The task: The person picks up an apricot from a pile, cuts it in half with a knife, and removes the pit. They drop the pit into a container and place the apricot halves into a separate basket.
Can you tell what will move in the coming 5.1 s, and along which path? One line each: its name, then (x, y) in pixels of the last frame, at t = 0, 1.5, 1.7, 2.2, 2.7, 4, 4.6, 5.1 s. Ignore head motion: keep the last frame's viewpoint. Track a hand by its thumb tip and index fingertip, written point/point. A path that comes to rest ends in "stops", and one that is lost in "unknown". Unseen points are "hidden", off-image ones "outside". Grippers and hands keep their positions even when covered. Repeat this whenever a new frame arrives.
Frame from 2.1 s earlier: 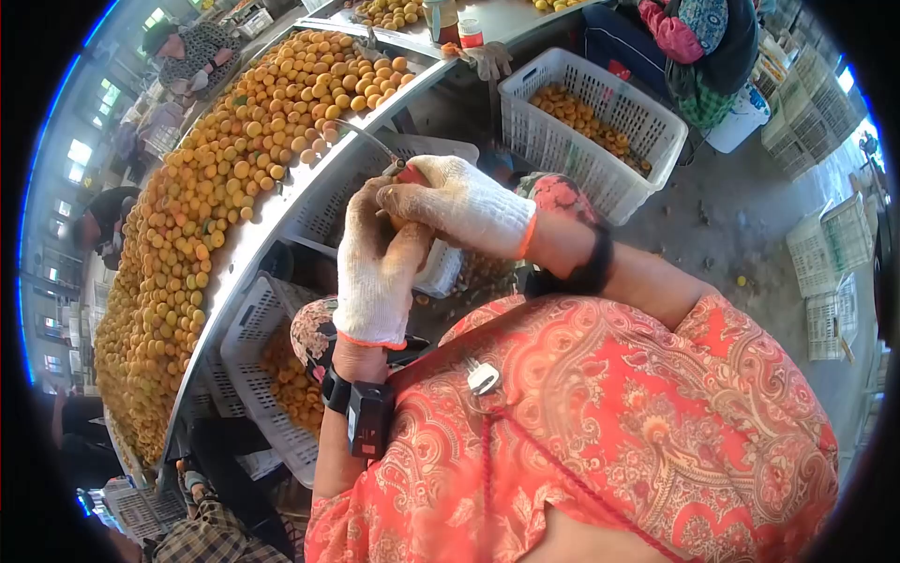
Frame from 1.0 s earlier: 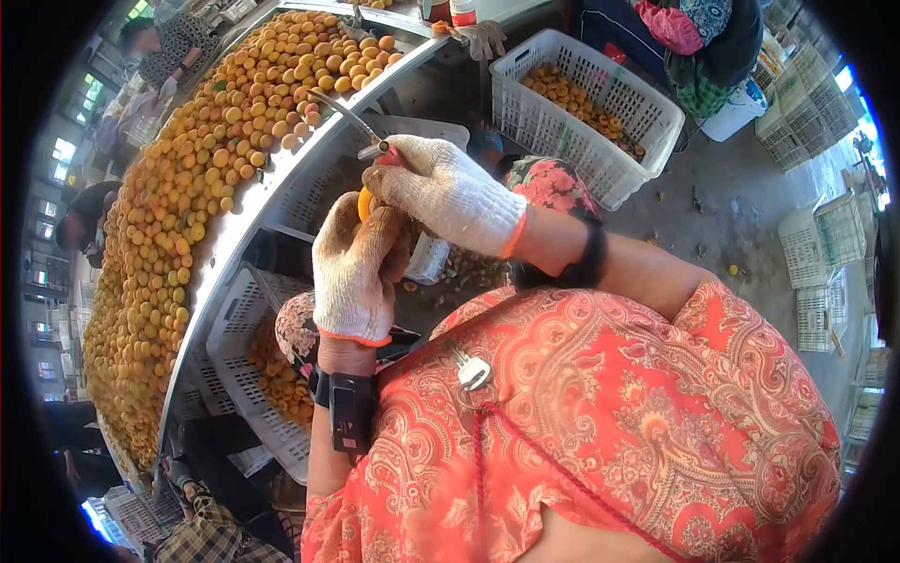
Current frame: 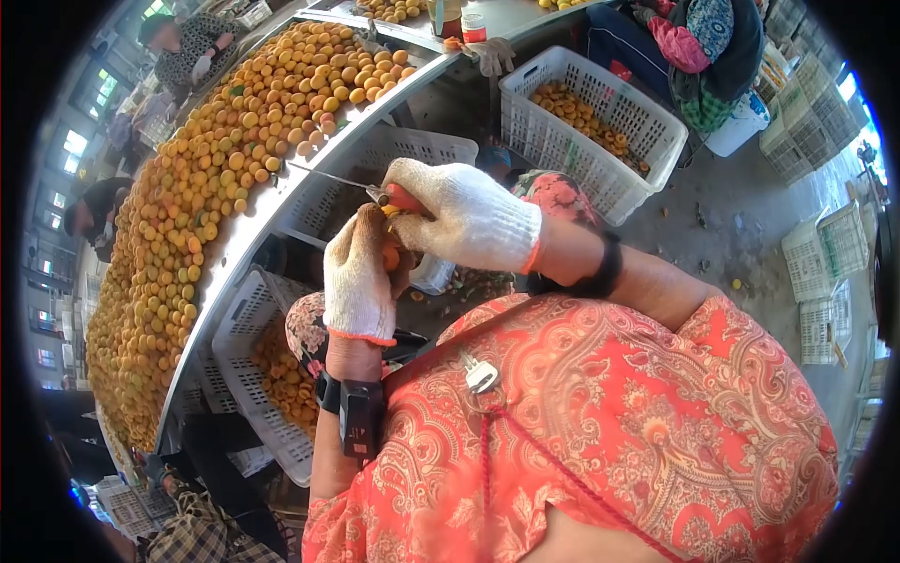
red-handled curved knife: (377, 193) (559, 126) (510, 128) (394, 193) (357, 240) (424, 176) (411, 182) (375, 186)
cut orange apricot: (390, 213) (234, 348) (227, 377) (263, 319) (361, 273) (242, 413) hidden hidden
left hand: (362, 203)/(387, 208) (229, 353)/(241, 347) (223, 382)/(237, 378) (262, 332)/(268, 327) (367, 285)/(344, 287) (240, 412)/(248, 420) (305, 296)/(311, 297) (301, 297)/(306, 296)
right hand: (395, 228)/(401, 202) (546, 139)/(549, 138) (508, 155)/(509, 155) (399, 213)/(404, 214) (380, 266)/(380, 261) (429, 197)/(436, 192) (415, 203)/(425, 197) (377, 196)/(386, 199)

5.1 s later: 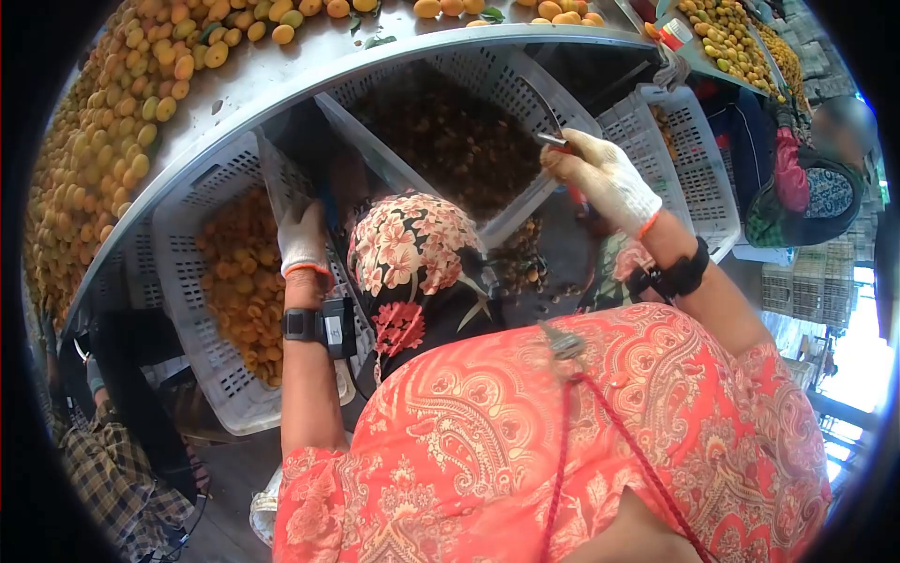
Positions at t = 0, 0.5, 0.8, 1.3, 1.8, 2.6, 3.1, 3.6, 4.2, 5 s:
red-handled curved knife: (555, 138) (535, 93) (397, 104) (341, 213) (341, 245) (346, 238) (346, 234) (348, 242) stops
left hand: (314, 201)/(318, 199) (468, 179)/(460, 120) (388, 165)/(391, 148) (350, 247)/(338, 234) (355, 265)/(339, 247) (352, 261)/(345, 253) (344, 239)/(341, 239) (343, 255)/(344, 255) (344, 259)/(339, 256) (344, 258)/(342, 248)
right hand: (557, 156)/(554, 161) (518, 106)/(497, 103) (514, 133)/(496, 123) (612, 204)/(609, 188) (491, 252)/(495, 227) (537, 296)/(548, 298) (529, 293)/(533, 292) (545, 290)/(543, 285) (541, 291)/(539, 283) (538, 294)/(537, 284)

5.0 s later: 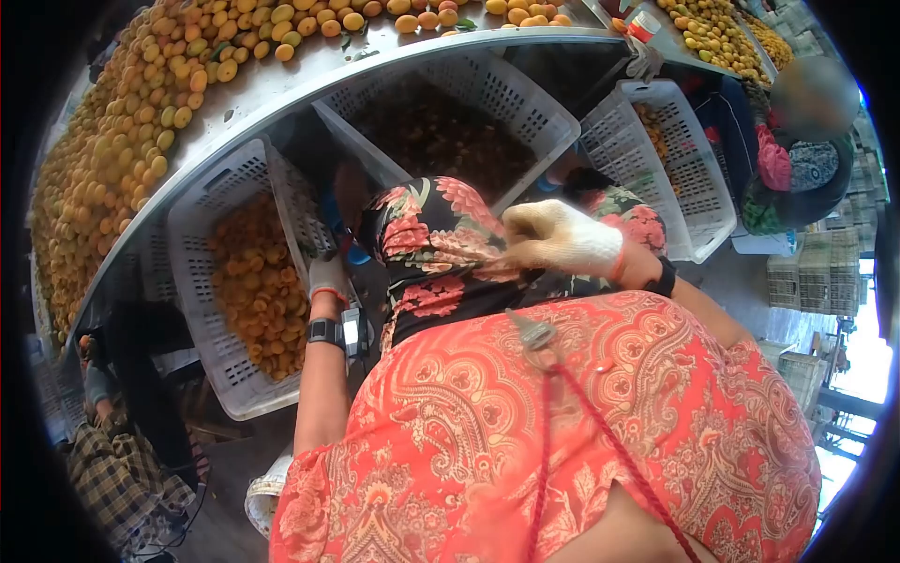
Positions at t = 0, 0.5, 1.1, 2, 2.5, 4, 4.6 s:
left hand: (344, 253)/(343, 245) (344, 239)/(345, 251) (343, 249)/(341, 239) (339, 251)/(342, 238) (342, 233)/(340, 234) (341, 250)/(335, 236) (339, 239)/(341, 231)
right hand: (505, 258)/(507, 252) (507, 258)/(508, 251) (509, 256)/(512, 247) (504, 257)/(511, 250) (512, 246)/(516, 240) (566, 196)/(558, 205) (566, 194)/(559, 203)

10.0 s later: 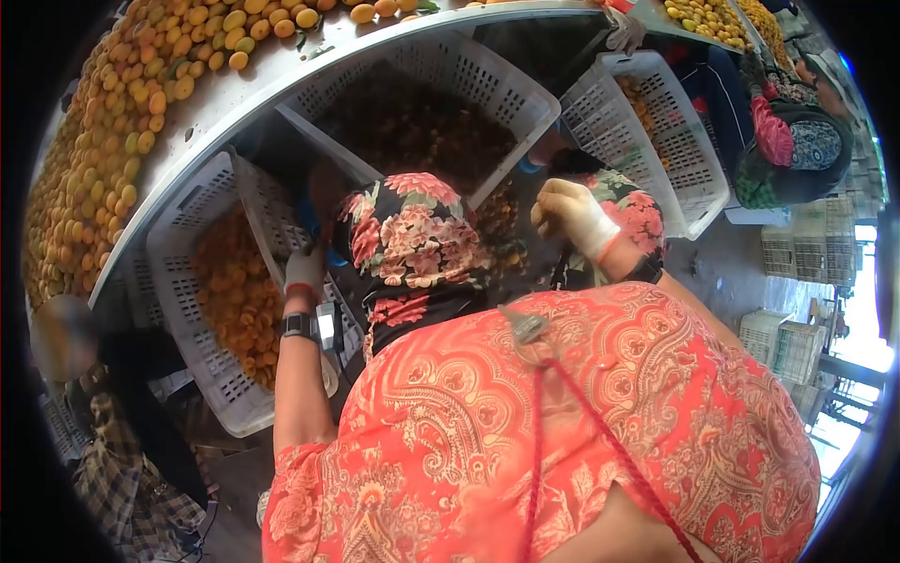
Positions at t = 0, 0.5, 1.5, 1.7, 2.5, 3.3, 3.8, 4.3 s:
red-handled curved knife: hidden (327, 232) (276, 161) (288, 232) (661, 100) (590, 122) (589, 126) (598, 118)
left hand: (325, 236)/(323, 249) (324, 244)/(320, 242) (281, 190)/(284, 181) (285, 264)/(287, 252) (537, 22)/(539, 20) outside outside outside
right hand: (542, 196)/(538, 205) (538, 193)/(539, 204) (570, 169)/(566, 176) (575, 185)/(566, 186) (652, 106)/(644, 123) (591, 136)/(580, 141) (590, 138)/(583, 148) (599, 126)/(589, 137)

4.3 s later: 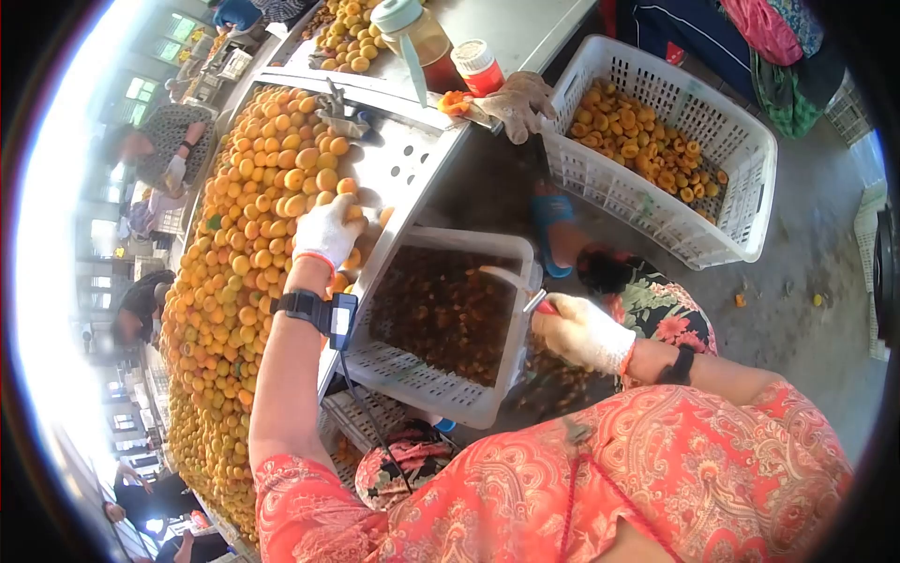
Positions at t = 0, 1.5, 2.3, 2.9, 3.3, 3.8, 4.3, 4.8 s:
red-handled curved knife: (534, 300) (422, 551) (429, 528) (428, 516) (426, 522) (411, 547) outside (383, 561)
yellow-orange apricot: (353, 214) (372, 560) (375, 536) (386, 535) (385, 528) (400, 512) (410, 553) hidden
left hand: (357, 221)/(351, 199) outside/(359, 545) (351, 547)/(363, 521) (375, 552)/(387, 515) (358, 550)/(379, 501) (365, 517)/(398, 504) (403, 542)/(425, 522) outside
right hand: (533, 323)/(536, 328) outside/(454, 550) (448, 541)/(459, 526) (452, 528)/(450, 513) (451, 533)/(457, 521) (453, 518)/(456, 503) outside outside/(409, 560)

